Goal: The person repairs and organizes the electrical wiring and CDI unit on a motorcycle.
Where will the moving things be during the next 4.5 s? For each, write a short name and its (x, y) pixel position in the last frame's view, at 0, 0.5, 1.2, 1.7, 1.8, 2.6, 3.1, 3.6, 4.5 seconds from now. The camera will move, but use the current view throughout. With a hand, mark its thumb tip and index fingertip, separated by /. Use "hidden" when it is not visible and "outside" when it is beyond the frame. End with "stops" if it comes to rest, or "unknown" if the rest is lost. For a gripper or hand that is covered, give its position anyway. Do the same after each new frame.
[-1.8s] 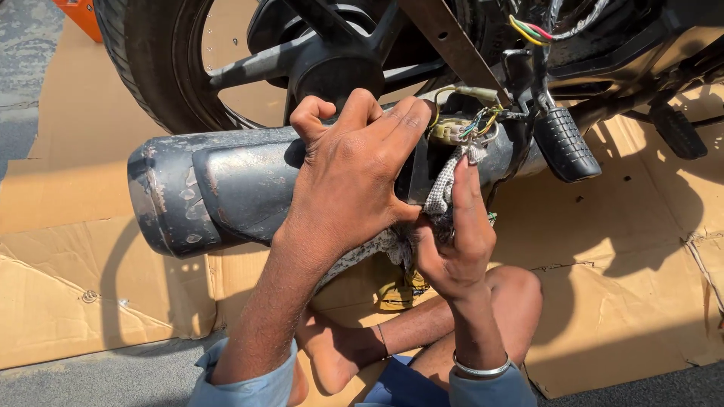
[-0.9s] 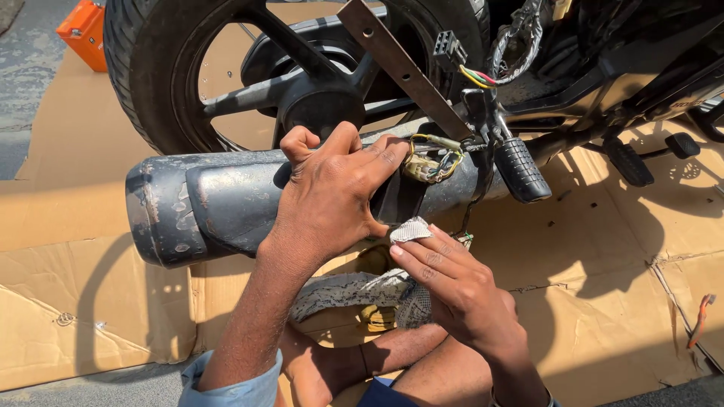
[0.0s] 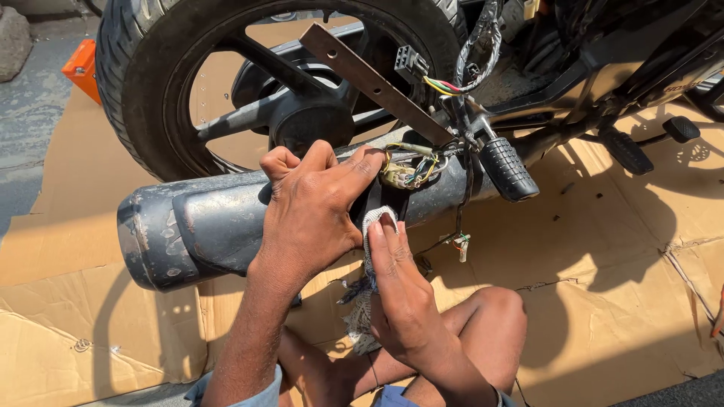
white patterned cleaning rag: (369, 271) (391, 289) (390, 296) (380, 263) (383, 279) (450, 242) (386, 281) (422, 251) (422, 276)
black CDI unit with pink label: (379, 201) (378, 206) (382, 205) (374, 181) (373, 199) (425, 186) (448, 212) (430, 259) (423, 239)
left hand: (377, 223)/(381, 152) (372, 236)/(387, 153) (382, 238)/(385, 153) (367, 200)/(371, 138) (373, 212)/(372, 142) (406, 181)/(424, 206) (423, 223)/(440, 213) (440, 289)/(438, 213) (411, 280)/(414, 209)
right hand: (388, 282)/(380, 223) (432, 269)/(407, 230) (432, 296)/(406, 238) (387, 248)/(369, 208) (400, 270)/(380, 229) (497, 254)/(519, 205) (417, 321)/(411, 280) (471, 291)/(473, 238) (466, 282)/(457, 258)

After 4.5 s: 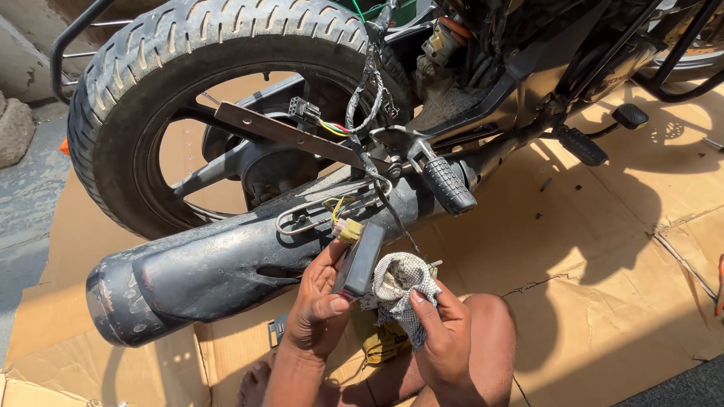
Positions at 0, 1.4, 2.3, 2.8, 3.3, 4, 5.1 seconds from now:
white patterned cleaning rag: (402, 294) (375, 337) (402, 347) stops
black CDI unit with pink label: (360, 261) (338, 257) (357, 256) (370, 255) (429, 258) (364, 280) (428, 243)
black rubber CDI holder sleeve: (279, 329) (279, 329) hidden hidden hidden (230, 327) (257, 307)
left hand: (340, 302)/(357, 234) (317, 246)/(360, 240) (345, 215)/(358, 286) (262, 352)/(268, 352) (287, 349)/(285, 341) (256, 357)/(254, 266) (283, 329)/(279, 255)
right hand: (418, 296)/(410, 274) (361, 390)/(341, 363) unknown

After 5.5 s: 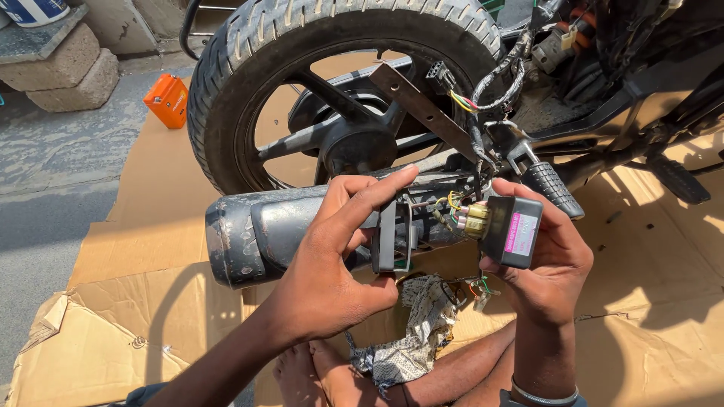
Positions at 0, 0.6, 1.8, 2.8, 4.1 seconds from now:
black CDI unit with pink label: (510, 231) (455, 229) (452, 236) (479, 231) (454, 230)
black rubber CDI holder sleeve: (385, 235) (401, 244) (428, 245) (510, 263) (417, 222)
left hand: (395, 280)/(415, 170) (384, 216)/(401, 252) (424, 256)/(440, 240) (476, 330)/(444, 247) (410, 259)/(408, 227)
right hand: (493, 258)/(518, 188) (453, 246)/(484, 196) (446, 249)/(467, 218) (504, 237)/(487, 197) (435, 239)/(465, 215)

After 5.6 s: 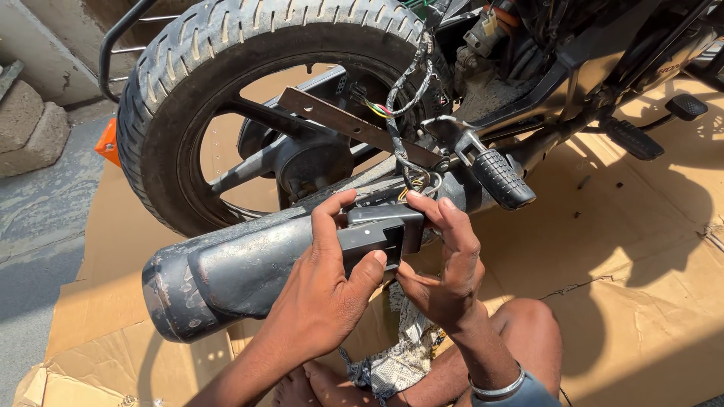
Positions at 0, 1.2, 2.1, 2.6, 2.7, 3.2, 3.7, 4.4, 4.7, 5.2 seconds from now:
black CDI unit with pink label: (398, 226) (400, 226) (404, 234) (423, 282) (419, 287) (422, 280) (427, 276) (454, 274) (492, 268) (488, 279)
black rubber CDI holder sleeve: (368, 241) (384, 239) (346, 249) (370, 232) (364, 233) (351, 227) (343, 244) (330, 232) (340, 226) (374, 228)
left hand: (378, 251)/(344, 189) (397, 257)/(385, 209) (350, 262)/(357, 218) (353, 261)/(364, 203) (364, 261)/(365, 205) (363, 251)/(355, 210) (346, 268)/(354, 218) (344, 256)/(335, 213) (349, 247)/(341, 200) (379, 250)/(383, 202)
right hand: (388, 249)/(445, 204) (418, 258)/(422, 240) (413, 246)/(433, 211) (424, 262)/(450, 243) (421, 264)/(450, 243) (408, 285)/(449, 240) (412, 275)/(452, 233) (452, 256)/(467, 222) (488, 249)/(484, 224) (503, 256)/(494, 224)

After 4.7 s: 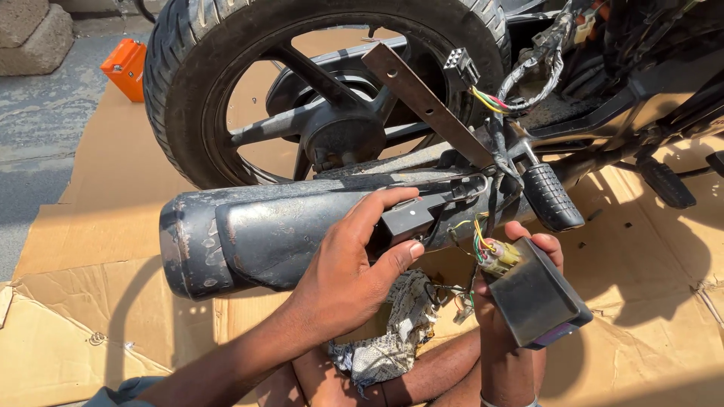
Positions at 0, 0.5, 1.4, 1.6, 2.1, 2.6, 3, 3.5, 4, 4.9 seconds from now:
black CDI unit with pink label: (536, 294) (533, 306) (510, 308) (513, 306) (478, 255) (472, 237) (478, 240) (495, 286) (572, 317) (572, 343)
black rubber CDI holder sleeve: (407, 220) (443, 230) (421, 247) (402, 226) (424, 279) (429, 251) (415, 258) (403, 230) (432, 244) (475, 253)
left hand: (414, 246)/(412, 191) (446, 257)/(459, 204) (416, 277)/(440, 218) (404, 264)/(419, 205) (400, 305)/(433, 261) (424, 279)/(428, 214) (410, 283)/(418, 233) (407, 258)/(407, 199) (440, 270)/(442, 221) (456, 267)/(482, 223)
right hand: (537, 273)/(537, 246) (556, 285)/(553, 250) (502, 291)/(539, 258) (537, 287)/(543, 254) (465, 272)/(519, 238) (469, 258)/(515, 224) (476, 262)/(521, 229) (476, 284)/(529, 242) (513, 318)/(564, 269) (549, 313)/(619, 308)

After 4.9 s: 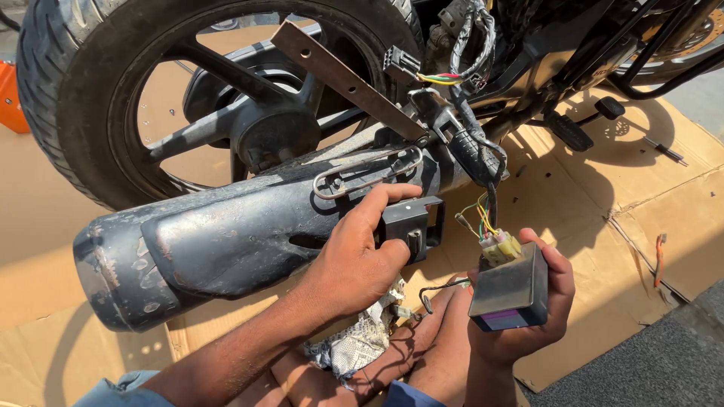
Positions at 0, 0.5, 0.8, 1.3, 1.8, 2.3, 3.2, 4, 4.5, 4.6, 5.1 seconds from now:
black CDI unit with pink label: (509, 289) (455, 275) (429, 282) (411, 281) (392, 242) (397, 254) (387, 255) (373, 266) (368, 261) (371, 261) (379, 251)
black rubber CDI holder sleeve: (409, 227) (337, 285) (306, 274) (326, 245) (398, 234) (403, 249) (446, 236) (467, 259) (420, 255) (411, 255) (414, 251)
left hand: (394, 245)/(412, 198) (349, 340)/(348, 242) (336, 311)/(315, 218) (326, 269)/(337, 195) (393, 266)/(399, 195) (415, 283)/(439, 224) (367, 281)/(384, 219) (356, 289)/(392, 217) (357, 289)/(392, 236) (362, 288)/(392, 236) (370, 281)/(389, 230)
right hand: (485, 267)/(540, 248) (437, 274)/(495, 241) (430, 286)/(475, 247) (410, 276)/(450, 249) (381, 260)/(402, 239) (402, 280)/(423, 226) (433, 259)/(447, 241) (455, 287)/(465, 245) (419, 279)/(441, 232) (410, 282)/(433, 232) (410, 279)/(432, 235)

